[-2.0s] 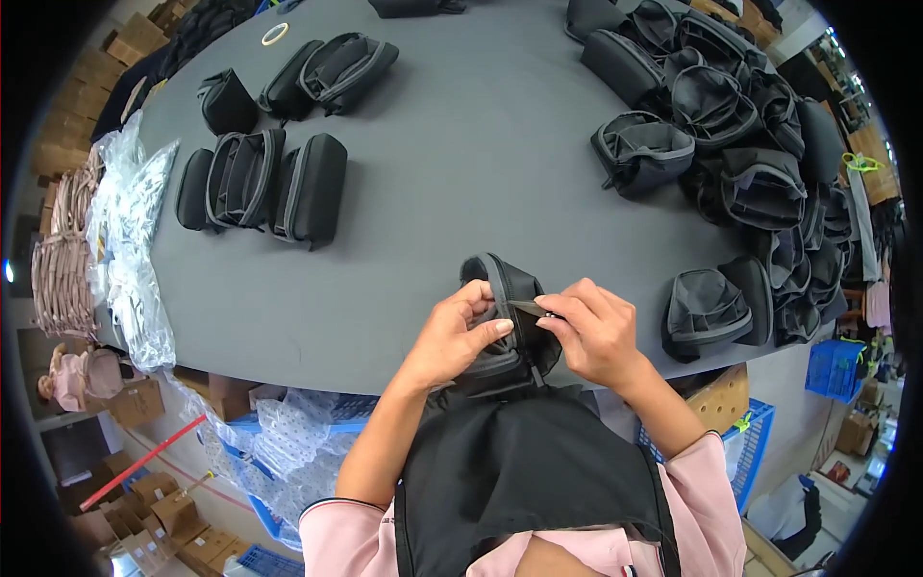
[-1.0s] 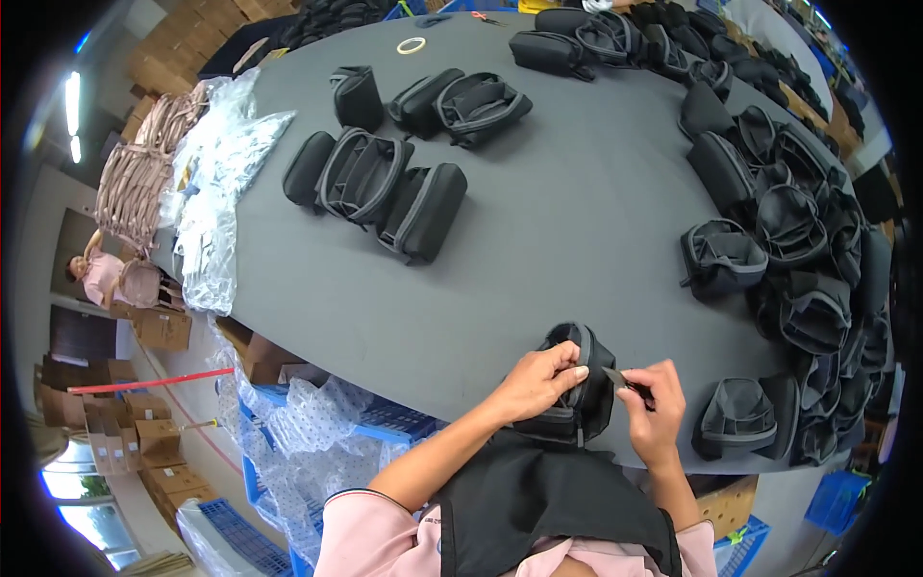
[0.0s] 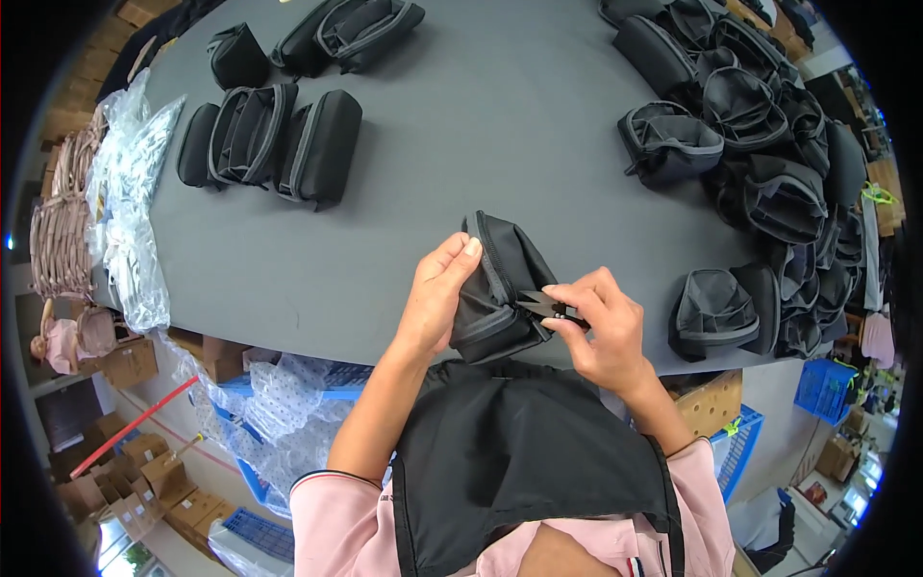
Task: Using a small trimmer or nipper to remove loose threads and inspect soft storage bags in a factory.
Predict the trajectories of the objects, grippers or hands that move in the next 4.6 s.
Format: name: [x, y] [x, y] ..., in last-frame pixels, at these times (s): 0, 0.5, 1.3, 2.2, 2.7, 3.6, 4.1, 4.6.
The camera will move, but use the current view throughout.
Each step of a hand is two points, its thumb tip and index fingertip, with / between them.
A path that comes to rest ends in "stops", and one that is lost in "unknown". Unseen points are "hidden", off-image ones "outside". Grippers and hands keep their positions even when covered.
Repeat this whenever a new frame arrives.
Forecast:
thread snips with orange loop: [552, 307] [587, 288] [309, 89] [289, 78] [429, 286] [493, 368] [497, 382] [509, 384]
black pouch with gray zipper: [500, 291] [478, 214] [393, 119] stops
left hand: [475, 240]/[478, 264] [488, 211]/[472, 222] [279, 135]/[273, 136] [284, 130]/[278, 131] [318, 290]/[288, 272] [475, 374]/[458, 352] [311, 356]/[317, 354] [219, 310]/[211, 307]
right hand: [552, 316]/[557, 286] [562, 292]/[574, 264] [310, 98]/[315, 89] [289, 91]/[290, 79] [413, 299]/[412, 308] [477, 382]/[477, 386] [481, 394]/[482, 398] [495, 394]/[496, 398]

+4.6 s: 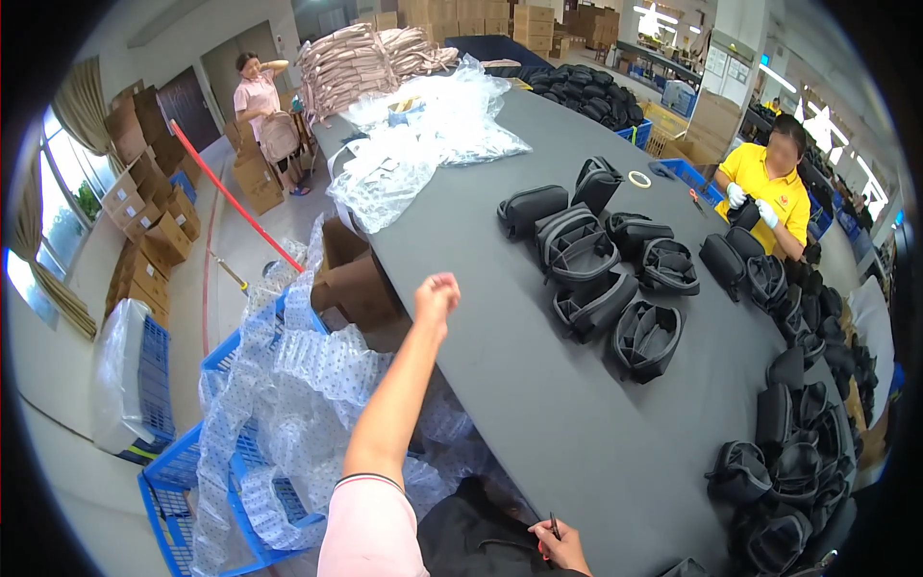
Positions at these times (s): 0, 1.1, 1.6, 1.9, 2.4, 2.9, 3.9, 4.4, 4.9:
thread snips with orange loop: [555, 529] [556, 519] [567, 512] [569, 512] [566, 515] [570, 517] [597, 523] [594, 518] [584, 515]
left hand: [467, 294]/[465, 285] [492, 490]/[496, 485] [496, 492]/[499, 488] [505, 490]/[509, 486] [516, 492]/[519, 490] [526, 509]/[526, 505] [541, 552]/[546, 542] [543, 548]/[553, 538] [544, 546]/[556, 538]
right hand: [541, 527]/[535, 531] [543, 514]/[535, 518] [556, 507]/[542, 514] [557, 508]/[544, 513] [551, 512]/[543, 515] [556, 511]/[547, 515] [586, 514]/[575, 517] [582, 511]/[572, 514] [571, 510]/[562, 515]

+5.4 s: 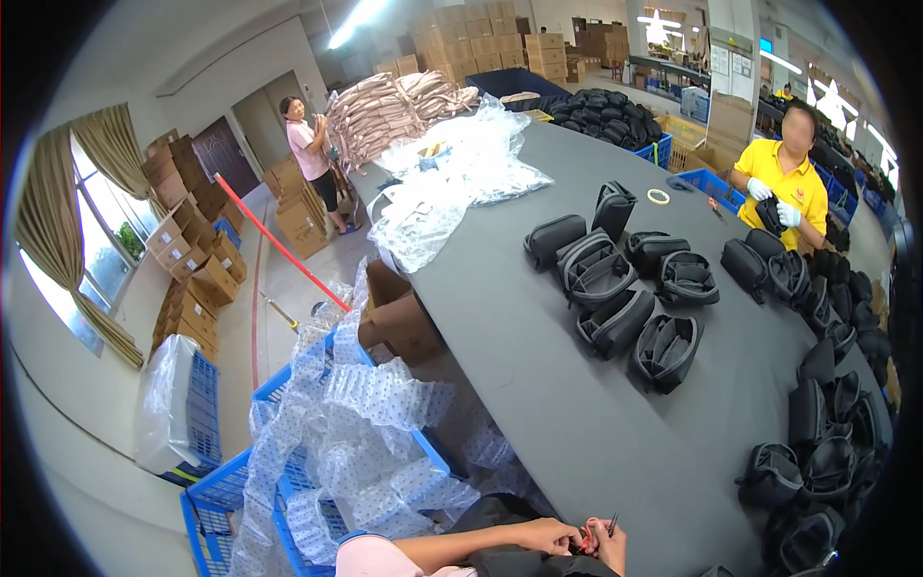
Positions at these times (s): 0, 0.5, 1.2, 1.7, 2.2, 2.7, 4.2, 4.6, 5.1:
thread snips with orange loop: [611, 528] [617, 528] [597, 471] [572, 465] [627, 517] hidden outside [704, 514] [711, 442]
black pouch with gray lining: [718, 573] [718, 573] [718, 573] [718, 573] [718, 573] [718, 573] [732, 572] [685, 498] [655, 471]
left hand: [570, 554]/[580, 543] [515, 390]/[518, 385] [441, 413]/[444, 415] [473, 434]/[478, 435] [567, 478]/[555, 487] [599, 542]/[604, 539] [641, 534]/[649, 531] [640, 492]/[655, 485] [634, 511]/[633, 492]
right hand: [597, 524]/[591, 524] [605, 524]/[596, 528] [579, 475]/[577, 482] [556, 468]/[556, 473] [609, 514]/[606, 513] outside outside [697, 521]/[710, 500] [704, 448]/[708, 437]

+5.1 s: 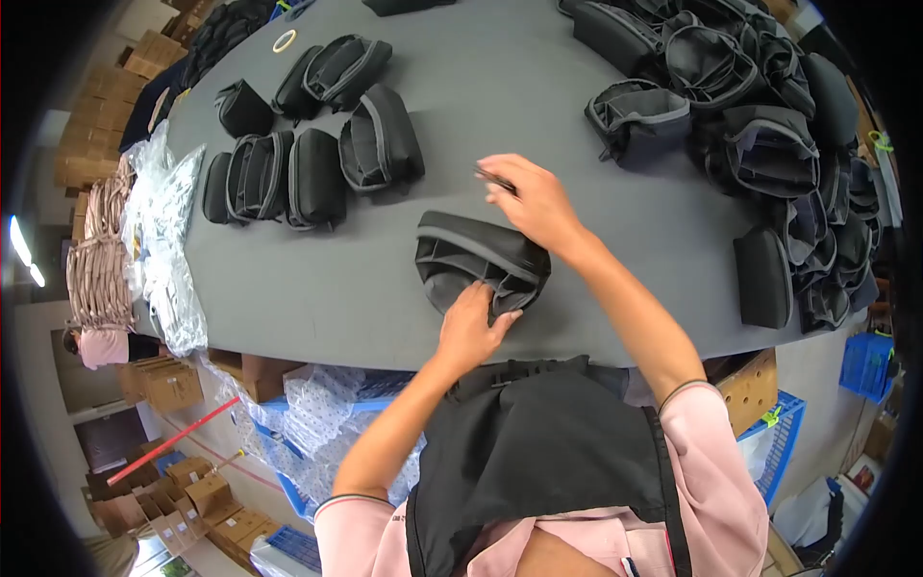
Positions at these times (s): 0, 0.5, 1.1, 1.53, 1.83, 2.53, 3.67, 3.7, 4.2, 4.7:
thread snips with orange loop: [498, 182] [543, 279] [547, 285] [546, 273] [542, 272] [546, 292] [546, 275] [545, 274] [537, 263] [552, 255]
black pouch with gray lining: [480, 265] [464, 274] [458, 302] [452, 297] [450, 292] [455, 295] [449, 295] [450, 297] [466, 284] [483, 294]
left hand: [513, 317]/[489, 302] [515, 315]/[491, 295] [510, 300]/[494, 326] [514, 301]/[494, 310] [514, 294]/[495, 302] [504, 287]/[502, 297] [503, 289]/[501, 294] [503, 286]/[500, 293] [512, 276]/[504, 290] [520, 271]/[516, 292]
right hand: [495, 197]/[488, 180] [514, 292]/[529, 299] [524, 297]/[529, 301] [519, 280]/[524, 284] [517, 273]/[527, 280] [548, 302]/[545, 282] [541, 288]/[538, 271] [540, 284]/[538, 268] [520, 266]/[531, 266] [536, 264]/[537, 264]

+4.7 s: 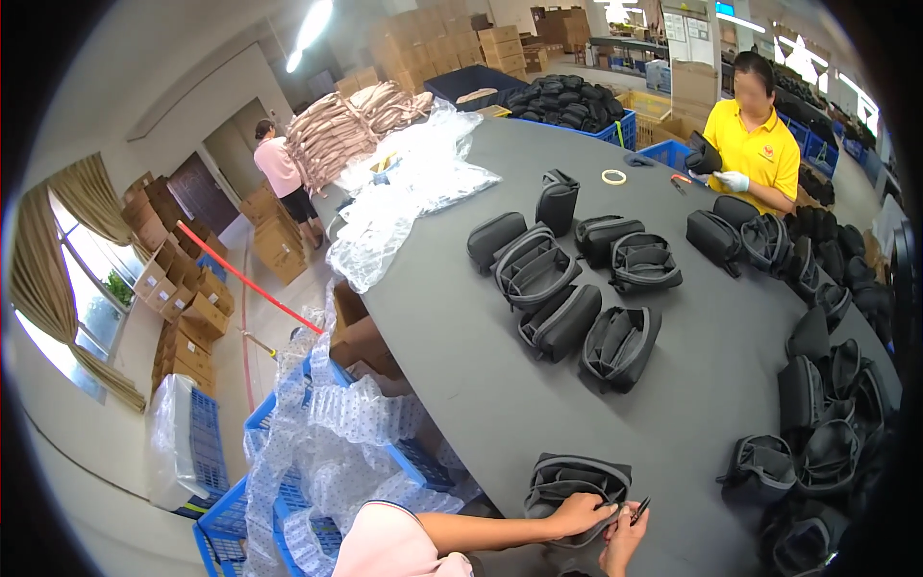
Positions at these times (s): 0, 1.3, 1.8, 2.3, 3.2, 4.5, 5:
thread snips with orange loop: [639, 512] [623, 517] [624, 496] [613, 526] [607, 532] [601, 544] [593, 547]
black pouch with gray lining: [578, 495] [576, 499] [564, 467] [570, 480] [571, 479] [571, 504] [573, 505]
left hand: [616, 505]/[596, 512] [610, 510]/[594, 516] [601, 474]/[587, 491] [600, 492]/[587, 506] [598, 490]/[586, 504] [559, 541]/[567, 533] [567, 544]/[570, 535]
right hand: [625, 509]/[626, 509] [613, 513]/[621, 512] [617, 498]/[631, 486] [609, 532]/[619, 521] [604, 536]/[614, 524] [593, 545]/[607, 535] [591, 556]/[603, 545]

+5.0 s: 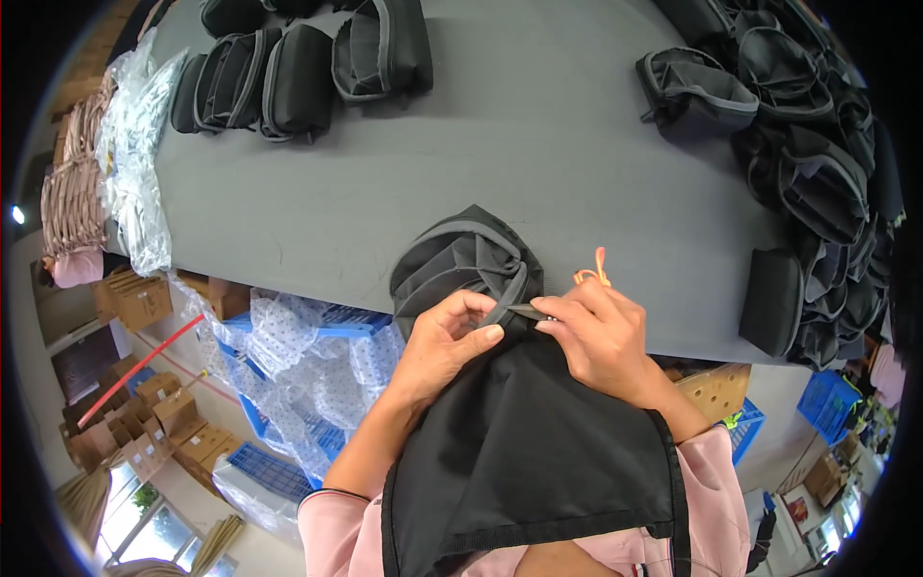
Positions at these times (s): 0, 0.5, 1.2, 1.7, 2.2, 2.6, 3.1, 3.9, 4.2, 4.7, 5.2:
thread snips with orange loop: [538, 312] [550, 309] [531, 307] [537, 306] [534, 307] [529, 291] [501, 263] [495, 205] [480, 215] [535, 275] [522, 273]
black pouch with gray lining: [466, 271] [462, 291] [465, 290] [464, 289] [467, 290] [462, 281] [444, 244] [431, 269] [433, 267] stops
left hand: [502, 328]/[499, 310] [479, 318]/[492, 303] [481, 321]/[491, 305] [483, 320]/[494, 302] [488, 323]/[498, 307] [479, 298]/[496, 288] [414, 182]/[448, 185] [496, 248]/[463, 258] [489, 242]/[465, 246] [481, 229]/[460, 226] [481, 226]/[461, 225]
right hand: [547, 322]/[547, 304] [549, 313]/[550, 297] [527, 316]/[534, 296] [541, 319]/[548, 303] [537, 317]/[543, 297] [534, 294]/[539, 280] [483, 267]/[502, 242] [473, 215]/[480, 222] [477, 227]/[476, 213] [531, 282]/[538, 259] [524, 283]/[524, 261]

